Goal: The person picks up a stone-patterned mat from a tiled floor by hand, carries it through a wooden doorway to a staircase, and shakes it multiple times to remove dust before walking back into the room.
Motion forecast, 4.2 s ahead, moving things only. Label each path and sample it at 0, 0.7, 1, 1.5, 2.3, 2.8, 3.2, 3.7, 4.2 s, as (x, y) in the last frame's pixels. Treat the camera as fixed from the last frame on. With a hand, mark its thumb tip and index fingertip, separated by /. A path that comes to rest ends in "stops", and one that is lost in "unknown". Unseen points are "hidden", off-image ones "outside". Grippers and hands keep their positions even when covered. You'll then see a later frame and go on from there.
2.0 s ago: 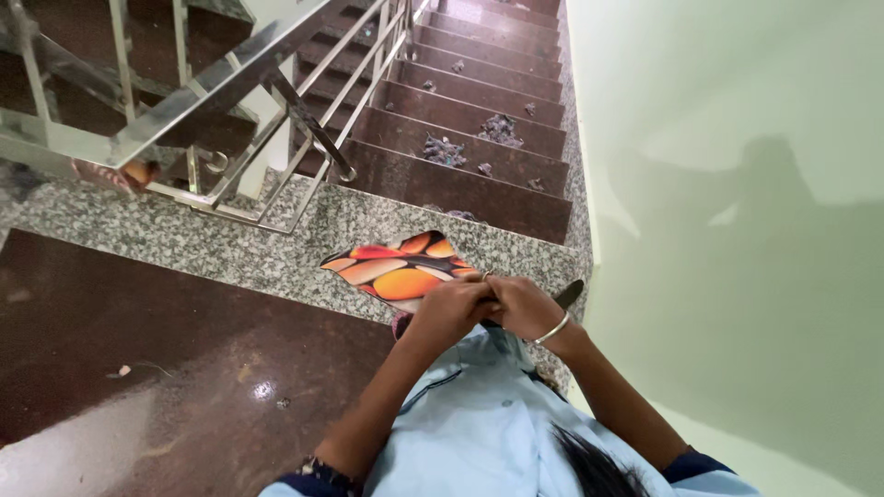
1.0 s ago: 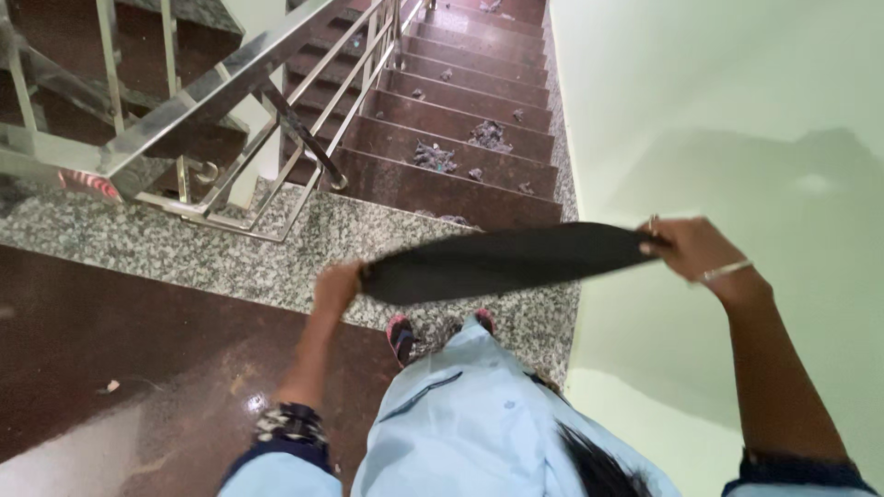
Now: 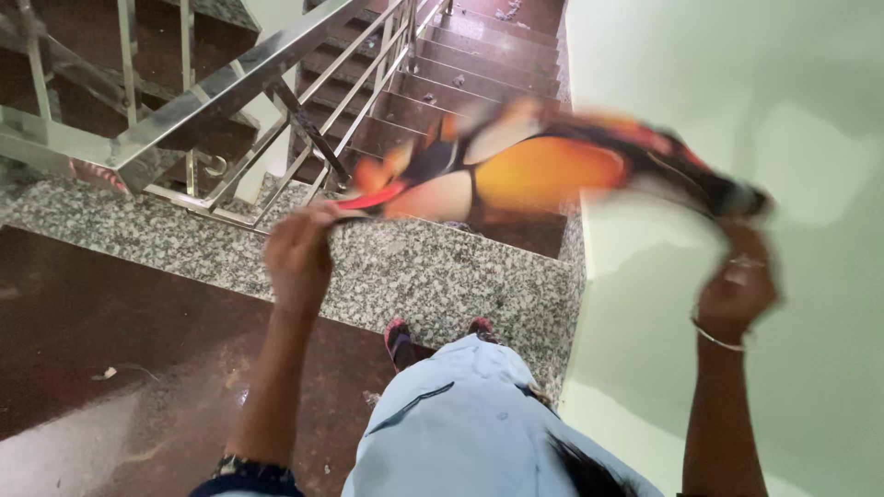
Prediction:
stone-patterned mat: (539, 163) (491, 308) (438, 261) (460, 287) (476, 260) (480, 240) (502, 247) (458, 290) (471, 232)
left hand: (341, 217)/(343, 219) (461, 296)/(465, 292) (483, 307)/(476, 287) (400, 281)/(393, 276) (410, 217)/(400, 218) (407, 249)/(400, 248) (467, 272)/(460, 272) (428, 264)/(423, 257) (425, 272)/(424, 269)
right hand: (706, 241)/(701, 229) (518, 328)/(520, 283) (477, 305)/(479, 300) (533, 277)/(542, 261) (561, 235)/(572, 231) (570, 247)/(574, 241) (555, 266)/(582, 219) (500, 286)/(513, 270) (547, 281)/(546, 280)

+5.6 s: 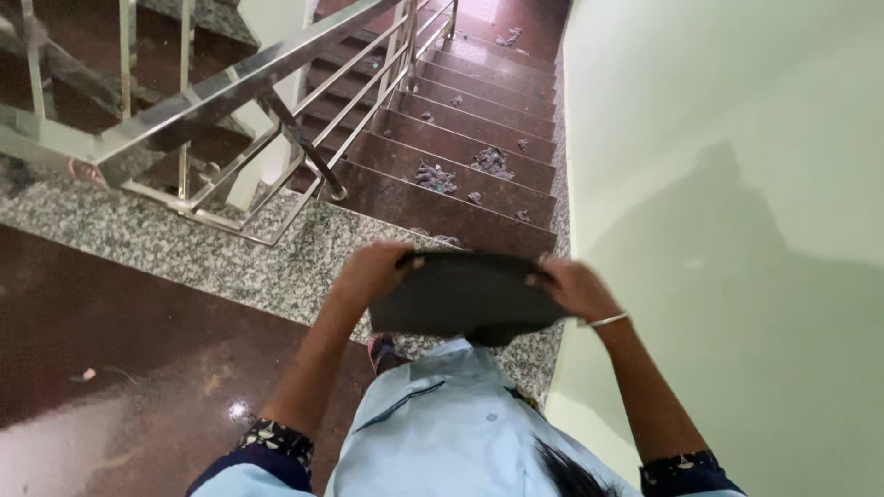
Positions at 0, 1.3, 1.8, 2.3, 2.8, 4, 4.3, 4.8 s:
stone-patterned mat: (467, 294) (507, 201) (461, 262) (487, 175) (439, 329) (483, 279) (509, 182) (489, 284)
left hand: (424, 260)/(415, 252) (421, 208)/(413, 201) (422, 206)/(418, 200) (428, 221)/(434, 217) (495, 275)/(492, 262) (360, 251)/(364, 247) (365, 213)/(370, 203) (394, 270)/(397, 264)
right hand: (529, 283)/(543, 273) (565, 233)/(553, 212) (539, 229)/(534, 224) (549, 247)/(547, 243) (470, 288)/(472, 272) (624, 286)/(622, 277) (654, 234)/(653, 227) (595, 282)/(598, 262)

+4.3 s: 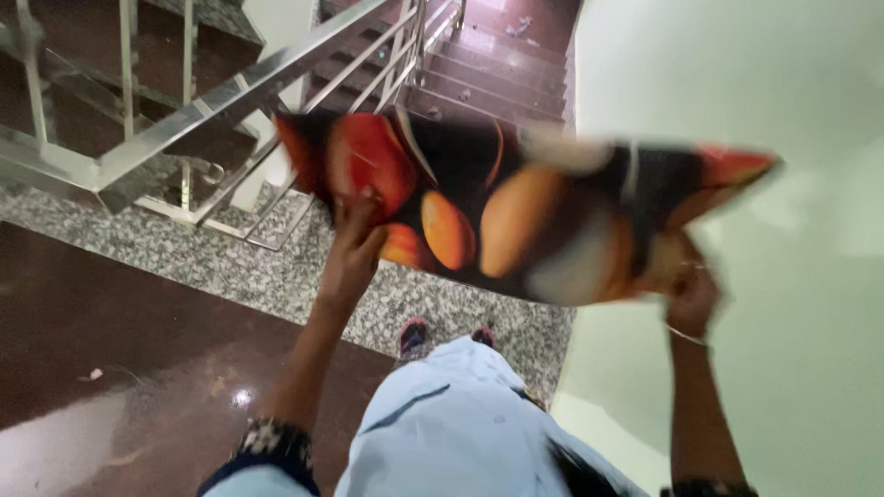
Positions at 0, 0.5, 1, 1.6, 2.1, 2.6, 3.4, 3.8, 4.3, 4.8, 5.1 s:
stone-patterned mat: (518, 204) (493, 302) (460, 295) (482, 314) (489, 222) (501, 304) (532, 305) (491, 279) (479, 280) (461, 256) (506, 318)
left hand: (367, 236)/(373, 227) (396, 289)/(400, 282) (448, 318)/(448, 269) (440, 297)/(430, 299) (430, 276)/(438, 266) (445, 258)/(443, 248) (527, 315)/(503, 264) (436, 298)/(455, 263) (407, 224)/(405, 227) (398, 279)/(405, 276) (477, 311)/(477, 310)
right hand: (666, 258)/(665, 251) (601, 300)/(605, 278) (503, 302)/(500, 294) (537, 321)/(542, 317) (543, 289)/(539, 278) (571, 252)/(575, 242) (540, 261)/(531, 248) (577, 341)/(550, 312) (588, 278)/(582, 277) (559, 298)/(551, 292) (532, 331)/(537, 284)

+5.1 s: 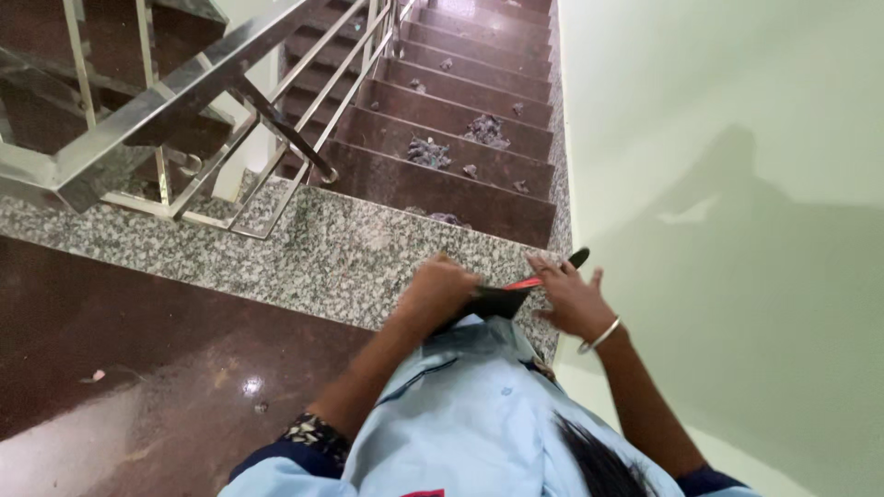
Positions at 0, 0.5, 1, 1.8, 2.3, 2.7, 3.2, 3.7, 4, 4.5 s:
stone-patterned mat: (500, 298) (474, 282) (538, 254) (484, 258) (420, 284) (439, 282) (454, 292) (532, 153) (471, 228) (511, 222)
left hand: (470, 293)/(470, 292) (444, 323)/(446, 292) (364, 275)/(359, 273) (373, 234)/(376, 233) (476, 289)/(481, 284) (425, 308)/(409, 260) (378, 303)/(380, 294) (416, 170)/(422, 150) (398, 242)/(396, 239) (403, 205)/(404, 196)
right hand: (527, 309)/(528, 262) (472, 311)/(478, 298) (675, 280)/(685, 258) (612, 255)/(601, 250) (512, 311)/(520, 250) (488, 283)/(481, 267) (526, 324)/(536, 322) (659, 188)/(656, 171) (567, 244)/(564, 239) (645, 233)/(636, 222)

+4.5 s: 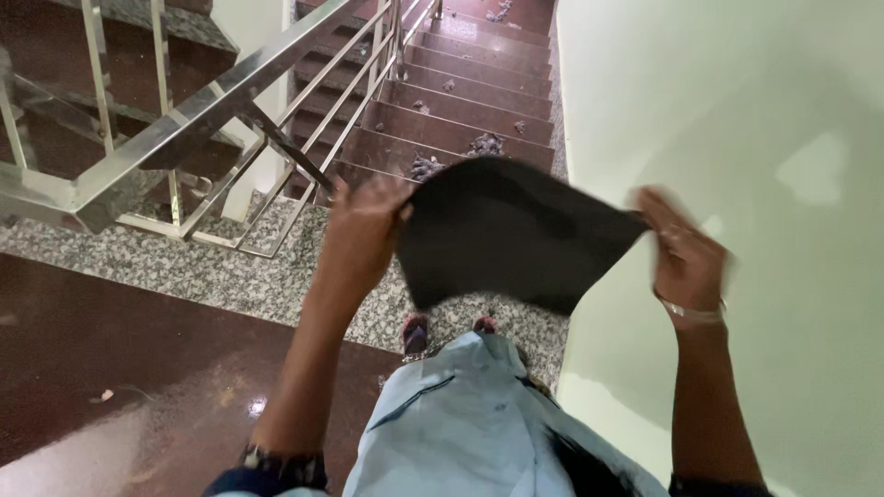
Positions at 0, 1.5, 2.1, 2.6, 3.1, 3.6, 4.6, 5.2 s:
stone-patterned mat: (508, 235) (519, 271) (497, 249) (521, 225) (486, 314) (492, 289) (570, 190) (509, 315)
left hand: (401, 220)/(402, 210) (401, 271)/(404, 264) (382, 207)/(386, 209) (380, 243)/(382, 241) (456, 311)/(459, 310) (467, 315)/(459, 305) (415, 193)/(425, 169) (459, 292)/(453, 290)
right hand: (642, 243)/(632, 233) (621, 259)/(636, 245) (612, 250)/(604, 239) (614, 284)/(603, 272) (512, 324)/(511, 281) (483, 326)/(481, 308) (698, 213)/(681, 203) (559, 318)/(557, 279)

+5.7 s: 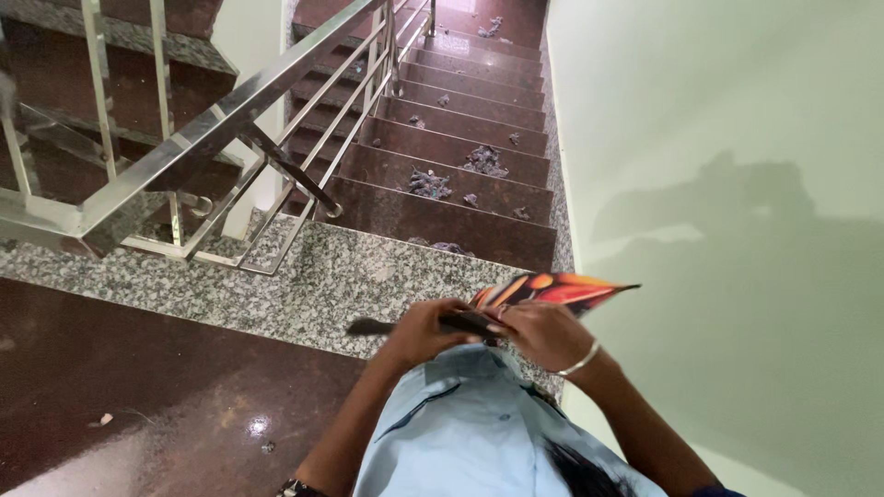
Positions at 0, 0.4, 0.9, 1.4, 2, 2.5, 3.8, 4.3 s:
stone-patterned mat: (504, 301) (532, 300) (524, 188) (477, 327) (431, 320) (482, 316) (504, 184) (478, 348)
left hand: (474, 343)/(470, 321) (386, 311)/(384, 311) (345, 202)/(351, 181) (394, 285)/(384, 287) (386, 342)/(390, 324) (417, 305)/(399, 289) (432, 282)/(426, 281) (491, 340)/(486, 339)
right hand: (497, 328)/(489, 308) (640, 315)/(630, 294) (731, 245)/(727, 236) (608, 306)/(595, 282) (510, 337)/(491, 326) (572, 309)/(568, 314) (588, 304)/(578, 296) (502, 350)/(491, 303)

